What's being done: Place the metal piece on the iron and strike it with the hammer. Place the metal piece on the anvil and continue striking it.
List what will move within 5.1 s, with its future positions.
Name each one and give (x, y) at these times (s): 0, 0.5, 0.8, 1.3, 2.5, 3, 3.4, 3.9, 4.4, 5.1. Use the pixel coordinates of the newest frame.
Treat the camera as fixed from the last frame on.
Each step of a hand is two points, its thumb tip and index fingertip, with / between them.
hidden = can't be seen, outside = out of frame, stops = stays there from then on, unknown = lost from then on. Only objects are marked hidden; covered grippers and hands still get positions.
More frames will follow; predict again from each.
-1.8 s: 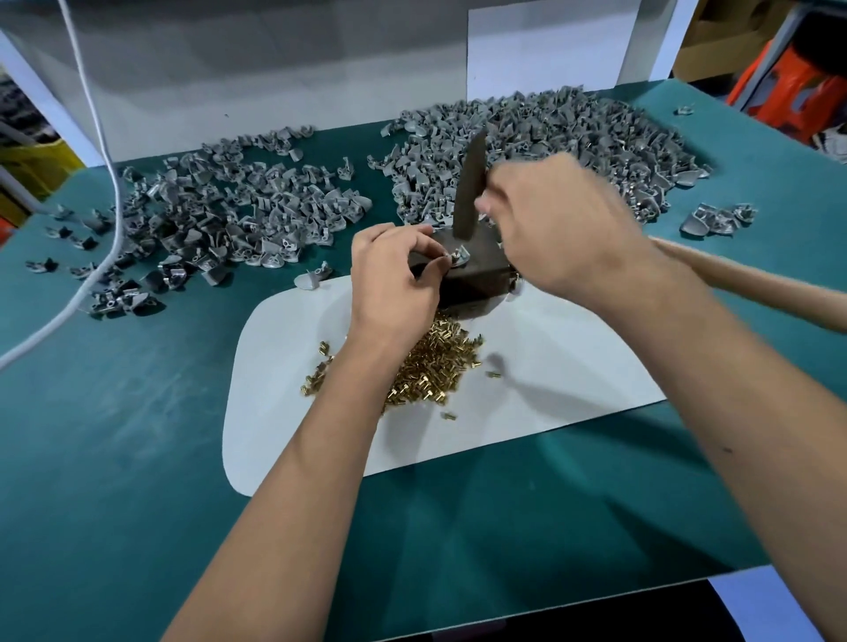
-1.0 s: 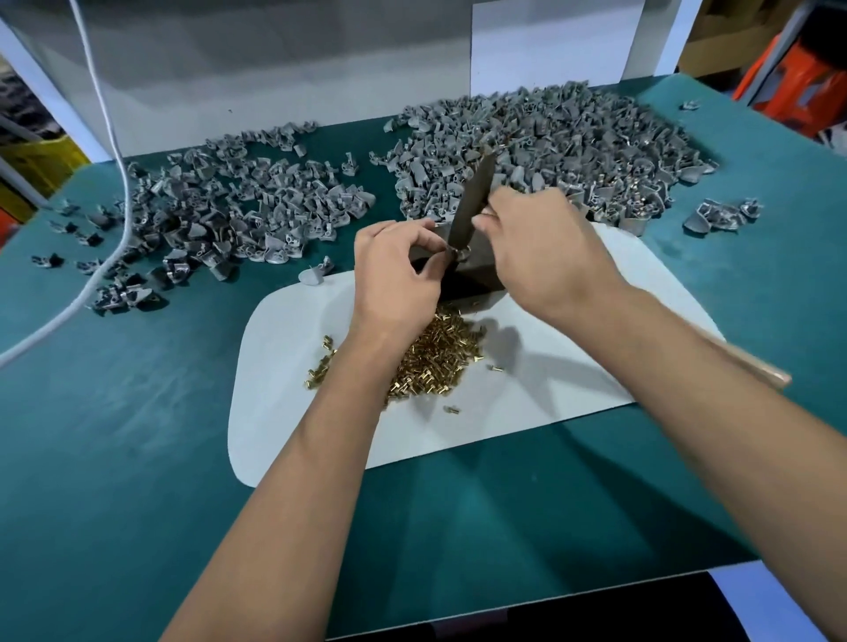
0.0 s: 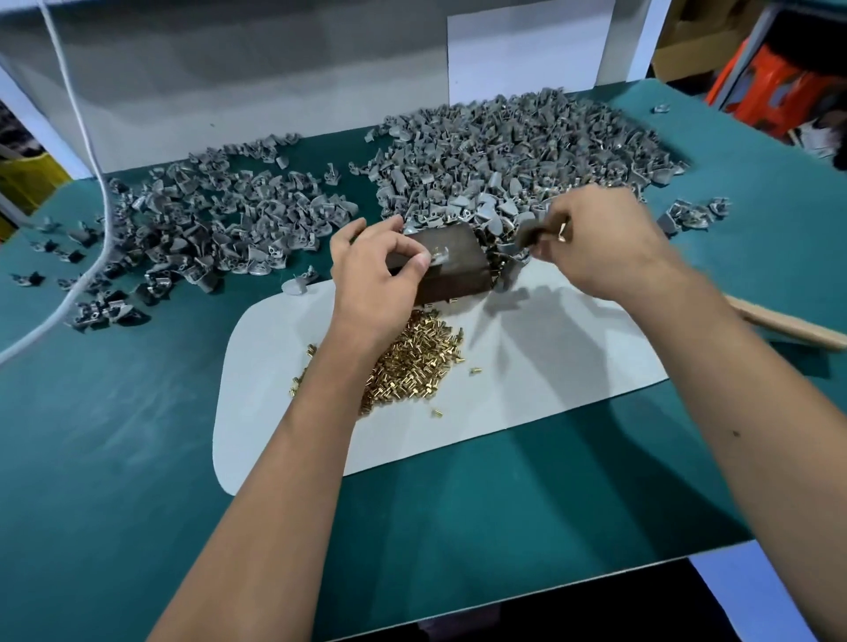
wooden-handled hammer: (532, 236) (633, 295) (633, 295) (633, 295) (633, 295) (633, 295) (512, 272) (463, 197) (417, 192) (435, 192)
small grey metal piece: (438, 258) (440, 257) (429, 256) (415, 252) (411, 247) (418, 253) stops
left hand: (422, 258)/(429, 258) (421, 258)/(428, 259) (412, 246)/(419, 248) (401, 248)/(406, 248) (395, 242)/(407, 251) (404, 247)/(415, 258) (414, 247)/(419, 247) (411, 248)/(417, 247) stops
right hand: (536, 242)/(544, 242) (485, 242)/(482, 225) (427, 259)/(422, 243) (416, 258)/(416, 239) (413, 261)/(429, 251) (416, 271)/(433, 261) (528, 296)/(543, 277) (482, 206)/(494, 235) (444, 203)/(453, 217) (459, 199)/(474, 221)

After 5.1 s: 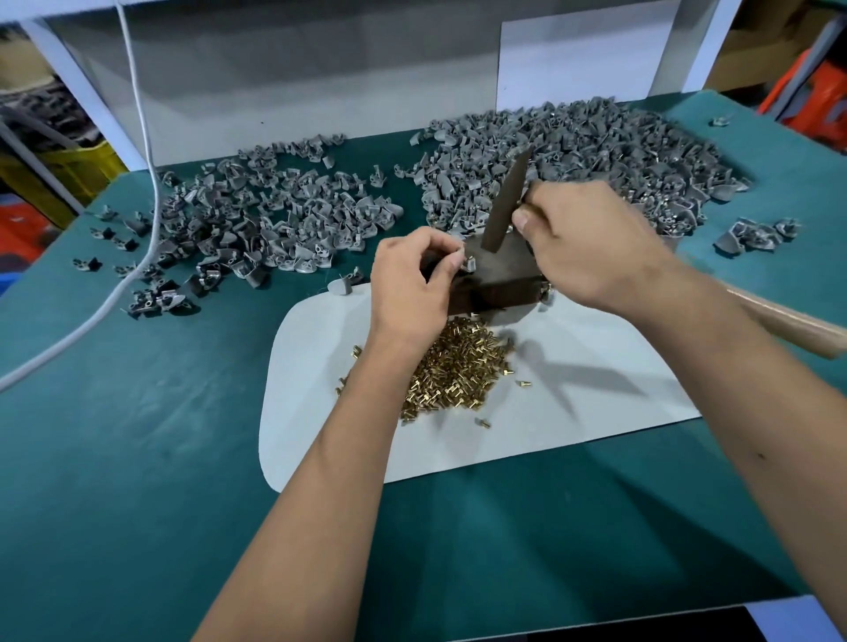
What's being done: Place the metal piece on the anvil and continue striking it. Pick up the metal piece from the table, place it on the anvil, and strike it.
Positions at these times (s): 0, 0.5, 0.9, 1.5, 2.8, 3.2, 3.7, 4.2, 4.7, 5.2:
wooden-handled hammer: (506, 203) (488, 191) (535, 210) (582, 300) (650, 312) stops
small grey metal piece: (467, 263) (469, 264) (470, 264) (485, 273) hidden hidden hidden hidden hidden hidden
small grey metal piece: (339, 286) (339, 286) (339, 286) (339, 286) (337, 274) (330, 257) (394, 241) (435, 241) (472, 247) (472, 252)
left hand: (458, 255)/(463, 252) (457, 263)/(461, 261) (456, 264)/(463, 260) (467, 273)/(477, 272) (325, 285)/(346, 263) (335, 252)/(343, 245) (401, 241)/(406, 233) (436, 256)/(443, 222) (466, 266)/(456, 243) (468, 271)/(466, 249)
right hand: (518, 209)/(532, 232) (500, 194)/(510, 213) (539, 218)/(541, 236) (592, 280)/(594, 275) (399, 303)/(394, 306) (399, 324)/(383, 330) (494, 244)/(495, 237) (504, 236)/(503, 227) (487, 242)/(489, 225) (491, 257)/(485, 246)

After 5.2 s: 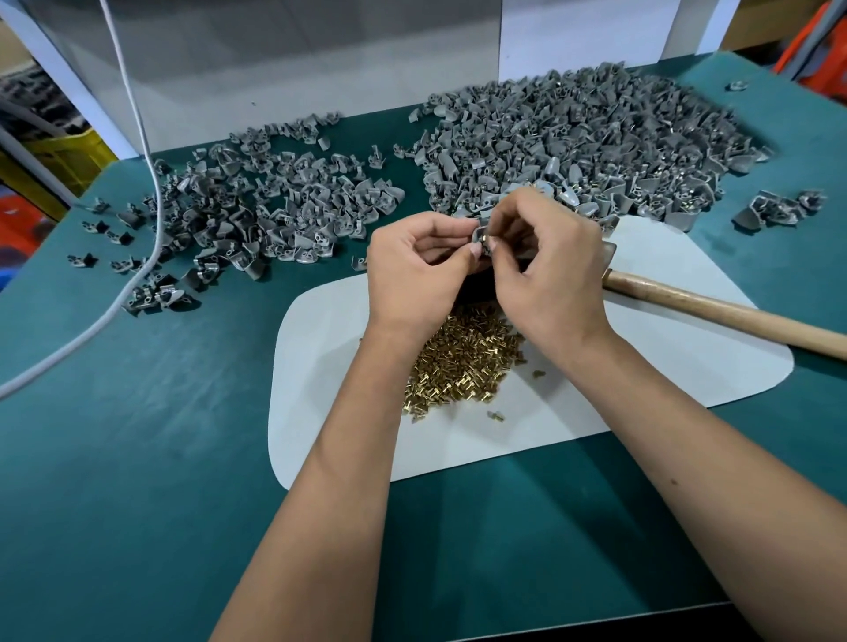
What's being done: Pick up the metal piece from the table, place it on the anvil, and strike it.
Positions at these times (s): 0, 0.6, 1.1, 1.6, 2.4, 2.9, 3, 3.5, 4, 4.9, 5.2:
wooden-handled hammer: (675, 299) (675, 299) (675, 299) (675, 299) (675, 299) (675, 299) (675, 299) (675, 299) (611, 269) (549, 133) (543, 127)
small grey metal piece: (480, 238) (489, 244) (486, 246) (475, 237) (476, 230) (475, 238) (476, 238) (516, 250) (507, 255) (502, 252) (501, 252)
left hand: (476, 257)/(473, 235) (478, 257)/(485, 240) (473, 258)/(480, 241) (471, 249)/(474, 231) (479, 258)/(472, 226) (482, 264)/(471, 236) (482, 266)/(471, 237) (503, 259)/(509, 245) (483, 255)/(490, 248) (483, 255)/(483, 248) (482, 255)/(482, 248)
right hand: (501, 243)/(494, 231) (513, 246)/(510, 238) (515, 253)/(507, 247) (492, 230)/(488, 220) (496, 230)/(491, 229) (497, 239)/(493, 240) (497, 241)/(493, 242) (537, 237)/(530, 237) (622, 269)/(631, 289) (544, 154)/(549, 173) (539, 149)/(548, 168)

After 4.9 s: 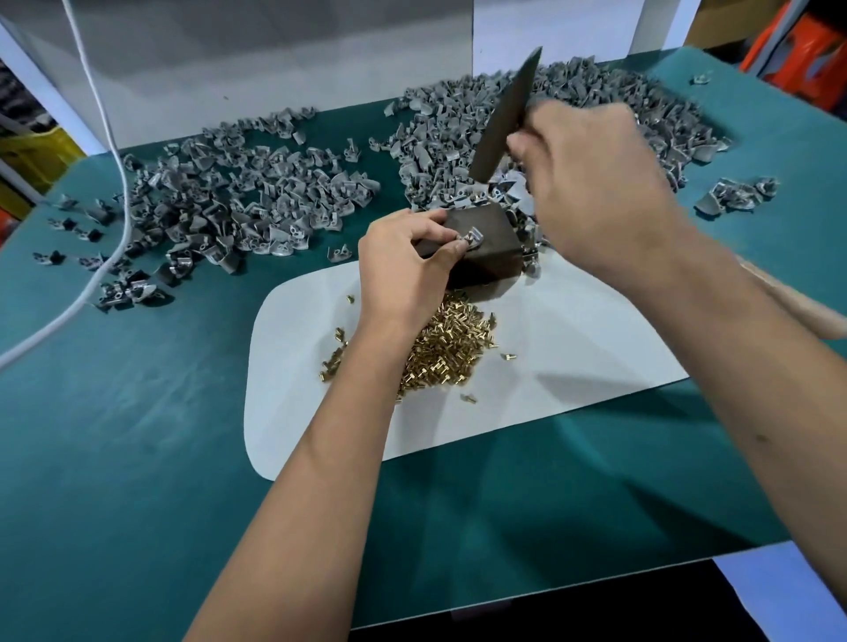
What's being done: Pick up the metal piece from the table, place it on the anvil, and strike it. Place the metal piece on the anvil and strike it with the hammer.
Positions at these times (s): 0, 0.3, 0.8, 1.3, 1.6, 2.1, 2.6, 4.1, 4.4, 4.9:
wooden-handled hammer: (506, 115) (500, 109) (486, 175) (482, 181) (480, 183) (576, 251) (650, 286) stops
small grey metal piece: (339, 253) (339, 253) (339, 253) (339, 253) (339, 253) (339, 253) (339, 253) (349, 257) (356, 258) (349, 239)
left hand: (456, 243)/(456, 236) (455, 244)/(455, 236) (452, 246)/(456, 241) (454, 244)/(458, 240) (455, 247)/(461, 240) (448, 239)/(454, 235) (442, 236)/(452, 236) (347, 259)/(356, 236) (352, 263)/(369, 249) (357, 240)/(359, 227)
right hand: (509, 140)/(516, 160) (503, 136)/(514, 154) (500, 169)/(517, 192) (493, 184)/(509, 206) (490, 186)/(502, 201) (590, 262)/(605, 266) (457, 239)/(456, 220) (494, 284)/(475, 286) (446, 304)/(453, 298) (443, 295)/(451, 309)

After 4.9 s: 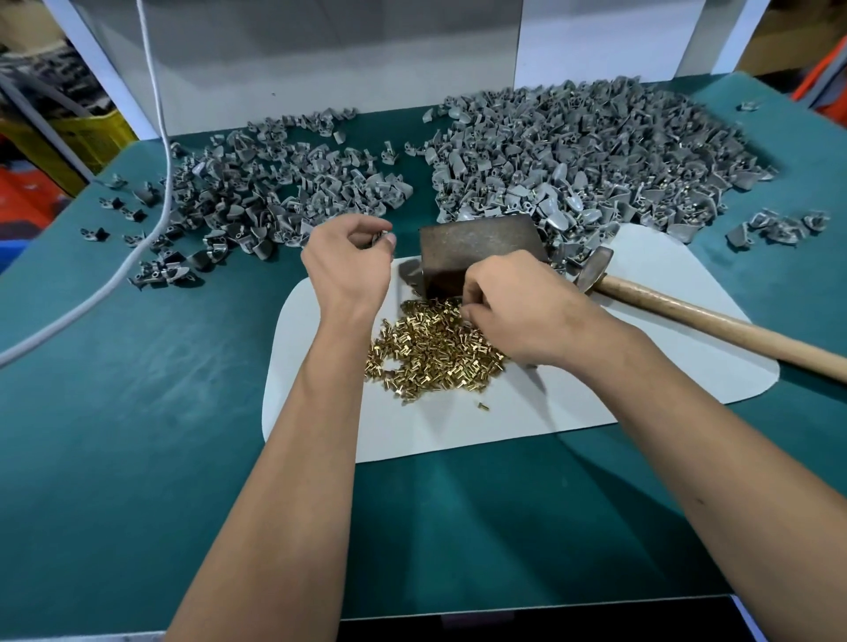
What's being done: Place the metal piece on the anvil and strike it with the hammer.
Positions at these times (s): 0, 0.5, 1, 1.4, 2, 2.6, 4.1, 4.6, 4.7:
small grey metal piece: (380, 238) (387, 221) (400, 201) (431, 200) (468, 222) (476, 226) (486, 231) (492, 223) (492, 223)
left hand: (388, 240)/(392, 227) (378, 233)/(388, 210) (401, 222)/(400, 202) (427, 225)/(423, 194) (461, 245)/(458, 211) (475, 251)/(469, 217) (475, 237)/(480, 226) (492, 252)/(484, 233) (491, 251)/(485, 234)
right hand: (468, 301)/(474, 316) (457, 310)/(464, 305) (437, 314)/(452, 317) (452, 285)/(461, 278) (490, 228)/(487, 215) (490, 226)/(487, 219) (506, 223)/(502, 218) (511, 219)/(508, 222) (512, 220)/(509, 223)

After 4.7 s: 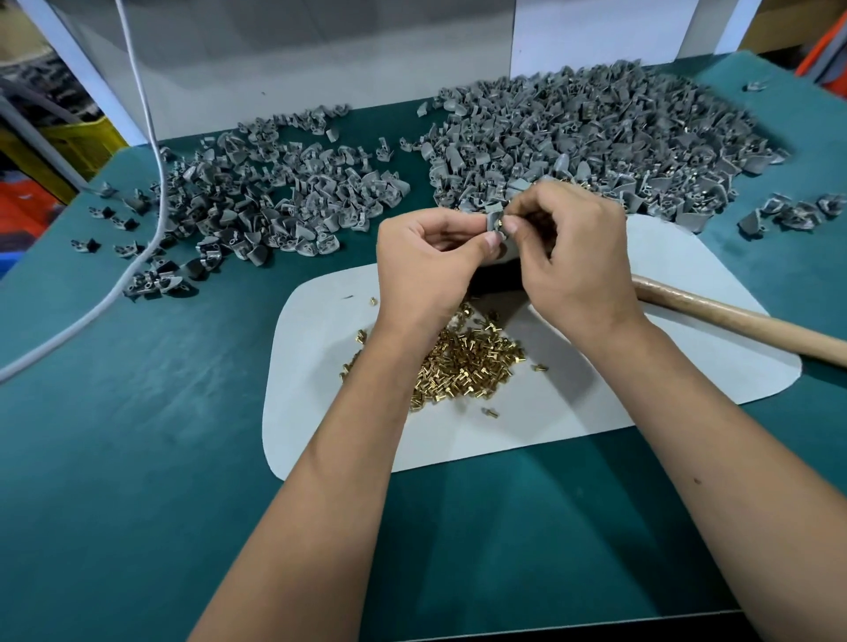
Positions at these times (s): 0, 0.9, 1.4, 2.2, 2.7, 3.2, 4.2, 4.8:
wooden-handled hammer: (693, 306) (693, 306) (609, 284) (550, 150) (529, 197) (547, 142) (527, 192) (607, 248)
small grey metal piece: (495, 221) (493, 235) (494, 245) (494, 246) (488, 245) (494, 244) (490, 246) (487, 234)
left hand: (493, 250)/(486, 232) (495, 246)/(490, 229) (481, 245)/(484, 238) (478, 248)/(482, 242) (477, 249)/(482, 241) (475, 251)/(478, 244) (475, 251)/(481, 244) (469, 239)/(478, 244)
right hand: (515, 216)/(512, 219) (512, 221)/(502, 223) (610, 280)/(619, 270) (549, 154)/(545, 193) (532, 201)/(538, 226) (536, 155)/(545, 184) (523, 180)/(537, 203) (606, 266)/(628, 267)

